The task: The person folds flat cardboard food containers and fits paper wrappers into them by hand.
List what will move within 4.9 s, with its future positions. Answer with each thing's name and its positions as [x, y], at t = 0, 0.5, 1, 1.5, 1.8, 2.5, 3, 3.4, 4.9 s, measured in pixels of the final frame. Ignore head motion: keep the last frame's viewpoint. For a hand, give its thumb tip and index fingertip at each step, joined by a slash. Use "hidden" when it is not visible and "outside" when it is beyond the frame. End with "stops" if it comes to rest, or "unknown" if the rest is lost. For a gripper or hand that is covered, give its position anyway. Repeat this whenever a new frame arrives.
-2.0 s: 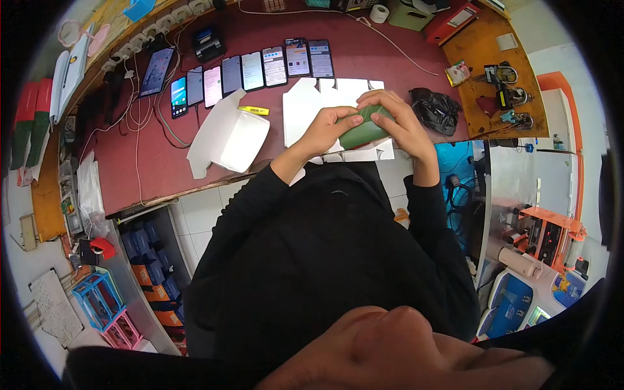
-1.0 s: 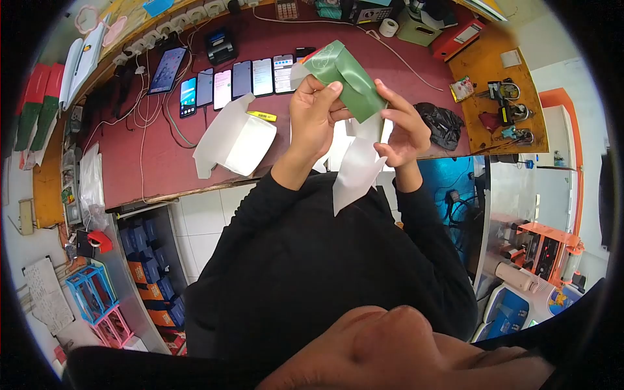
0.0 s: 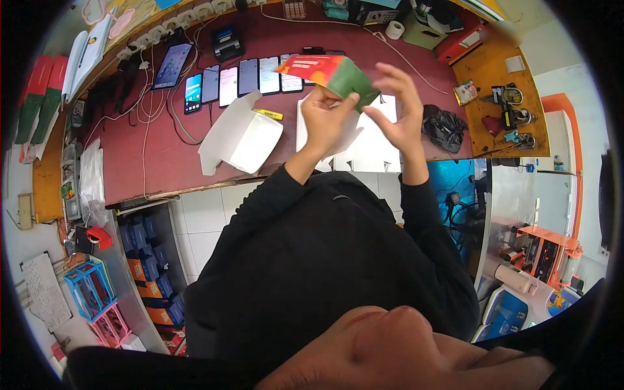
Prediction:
red and green cardboard food box: [336, 78] [330, 83] [309, 83] [319, 79] [317, 78] [364, 152] [370, 161] [357, 108] [379, 104]
stack of folded food boxes: [242, 136] [242, 136] [242, 136] [242, 136] [242, 136] [242, 136] [242, 136] [242, 136] [325, 123]
left hand: [356, 96]/[347, 96] [309, 68]/[317, 63] [319, 77]/[334, 71] [341, 87]/[352, 86] [344, 91]/[355, 90] [359, 167]/[361, 173] [370, 173]/[373, 178] [370, 147]/[370, 141] [338, 157]/[303, 100]
right hand: [363, 108]/[374, 82] [371, 112]/[350, 99] [360, 109]/[357, 90] [357, 98]/[357, 82] [355, 101]/[355, 86] [372, 154]/[371, 141] [379, 170]/[377, 160] [369, 138]/[389, 101] [381, 100]/[369, 102]

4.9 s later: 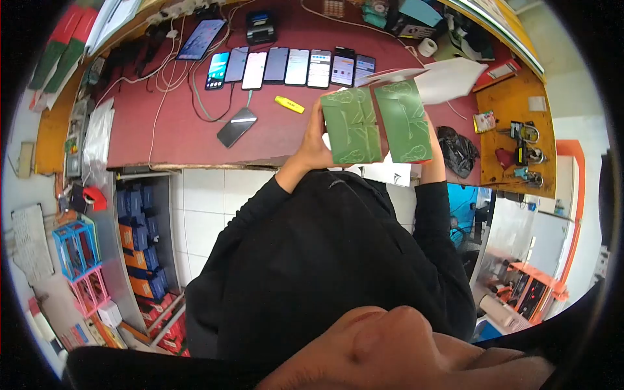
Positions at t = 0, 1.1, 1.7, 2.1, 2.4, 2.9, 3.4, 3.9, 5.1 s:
red and green cardboard food box: [405, 117] [399, 133] [408, 142] [409, 146] [418, 111] [398, 108] [267, 106] [257, 130] [266, 126]
stack of folded food boxes: [351, 125] [364, 141] [375, 149] [381, 154] [385, 148] [375, 145] [275, 146] [261, 141] [267, 137]
red and green cardboard food box: hidden hidden hidden hidden hidden hidden hidden [363, 132] [377, 170]
left hand: [358, 161]/[335, 97] [371, 180]/[350, 119] [374, 170]/[356, 116] [380, 179]/[371, 122] [377, 166]/[362, 112] [345, 135]/[358, 122] [264, 151]/[274, 136] [311, 179]/[305, 180] [377, 171]/[367, 163]
right hand: [407, 113]/[396, 113] [398, 132]/[403, 126] [399, 126]/[402, 118] [405, 122]/[401, 133] [457, 129]/[433, 119] [452, 147]/[423, 132] [315, 122]/[310, 105] [287, 145]/[285, 145] [424, 165]/[430, 161]

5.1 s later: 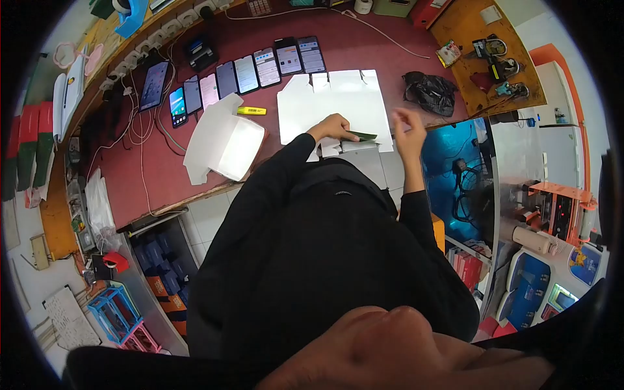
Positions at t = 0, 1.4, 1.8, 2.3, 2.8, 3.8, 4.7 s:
red and green cardboard food box: [353, 139] [349, 117] [351, 112] [351, 114] [353, 118] [324, 70] [317, 71]
left hand: [355, 141]/[343, 137] [349, 107]/[354, 103] [351, 102]/[356, 101] [351, 103]/[357, 102] [354, 99]/[364, 97] [307, 59]/[311, 58] [296, 60]/[296, 53]
right hand: [393, 116]/[398, 110] [362, 94]/[364, 86] [364, 88]/[376, 80] [361, 95]/[362, 87] [360, 93]/[352, 72] [338, 93]/[353, 78] [334, 110]/[338, 86]

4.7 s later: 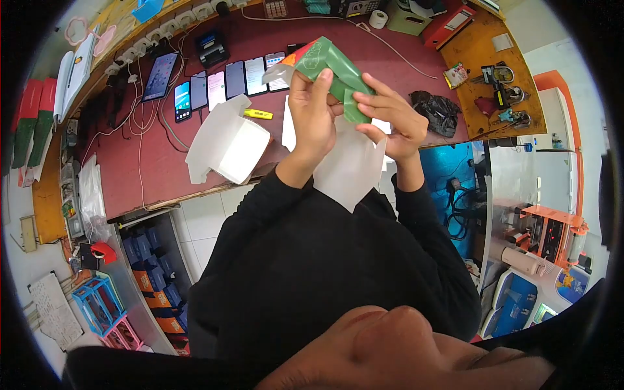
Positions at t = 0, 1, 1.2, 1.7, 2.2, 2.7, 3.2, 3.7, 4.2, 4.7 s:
red and green cardboard food box: [341, 86] [319, 77] [325, 86] [309, 88] [313, 77] [334, 90] [313, 80] [316, 74] [321, 78] [321, 74]
left hand: [324, 72]/[323, 65] [296, 71]/[309, 63] [310, 78]/[332, 78] [322, 86]/[327, 81] [310, 85]/[315, 107] [315, 82]/[316, 63] [315, 84]/[311, 67] [323, 82]/[318, 67] [311, 82]/[315, 71] [325, 84]/[335, 71]
right hand: [355, 127]/[362, 104] [331, 112]/[347, 103] [329, 106]/[348, 96] [337, 107]/[354, 98] [326, 112]/[342, 100] [419, 104]/[394, 80] [341, 126]/[350, 99] [336, 129]/[347, 106] [335, 123]/[349, 97] [341, 110]/[354, 98]

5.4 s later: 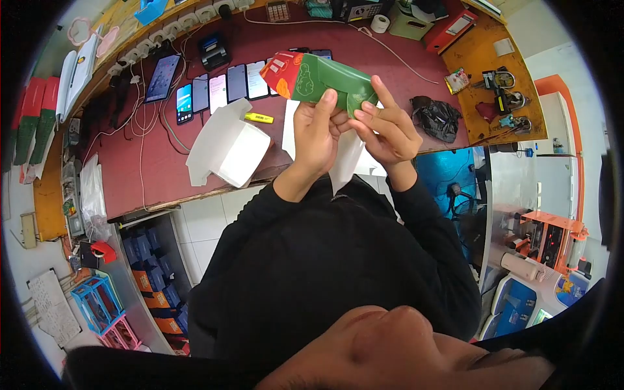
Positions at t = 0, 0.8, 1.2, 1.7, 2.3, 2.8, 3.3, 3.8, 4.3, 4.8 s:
red and green cardboard food box: [328, 82] [331, 77] [327, 79] [315, 87] [304, 101] [301, 103] [297, 88] [289, 107] [290, 89] [298, 80]
left hand: [330, 92]/[342, 83] [321, 86]/[339, 81] [320, 87]/[332, 80] [350, 101]/[335, 79] [334, 110]/[319, 84] [335, 101]/[327, 84] [323, 91]/[315, 77] [332, 106]/[327, 85] [283, 111]/[302, 82] [302, 99]/[323, 87]
right hand: [350, 119]/[361, 113] [349, 116]/[358, 100] [349, 114]/[353, 103] [350, 121]/[356, 108] [355, 139]/[362, 129] [355, 139]/[351, 121] [343, 149]/[339, 118] [355, 149]/[359, 112] [338, 128]/[339, 105] [337, 120]/[333, 105]

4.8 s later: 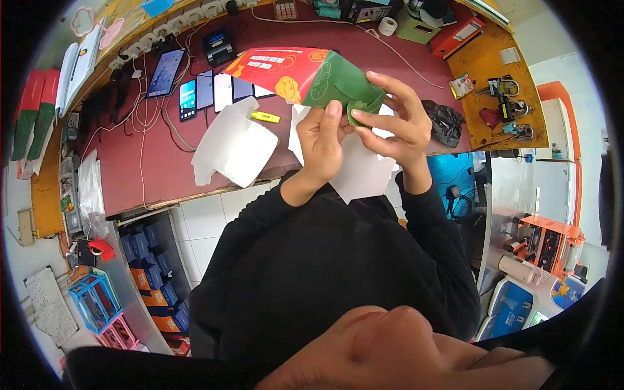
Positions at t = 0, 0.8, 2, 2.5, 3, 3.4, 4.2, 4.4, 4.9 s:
red and green cardboard food box: [322, 84] [338, 86] [367, 104] [367, 106] [353, 99] [365, 106] [368, 100] [354, 97] [333, 82]
left hand: [326, 104]/[345, 92] [328, 95]/[357, 91] [337, 92]/[369, 90] [355, 102]/[379, 104] [364, 123]/[371, 106] [366, 122]/[374, 121] [366, 86]/[369, 75] [356, 68]/[358, 67] [346, 74]/[358, 71]
right hand: [358, 127]/[357, 112] [366, 112]/[369, 103] [395, 133]/[399, 98] [402, 126]/[395, 103] [373, 117]/[371, 109] [375, 127]/[383, 104] [406, 107]/[393, 82] [389, 119]/[369, 108] [386, 114]/[382, 91]

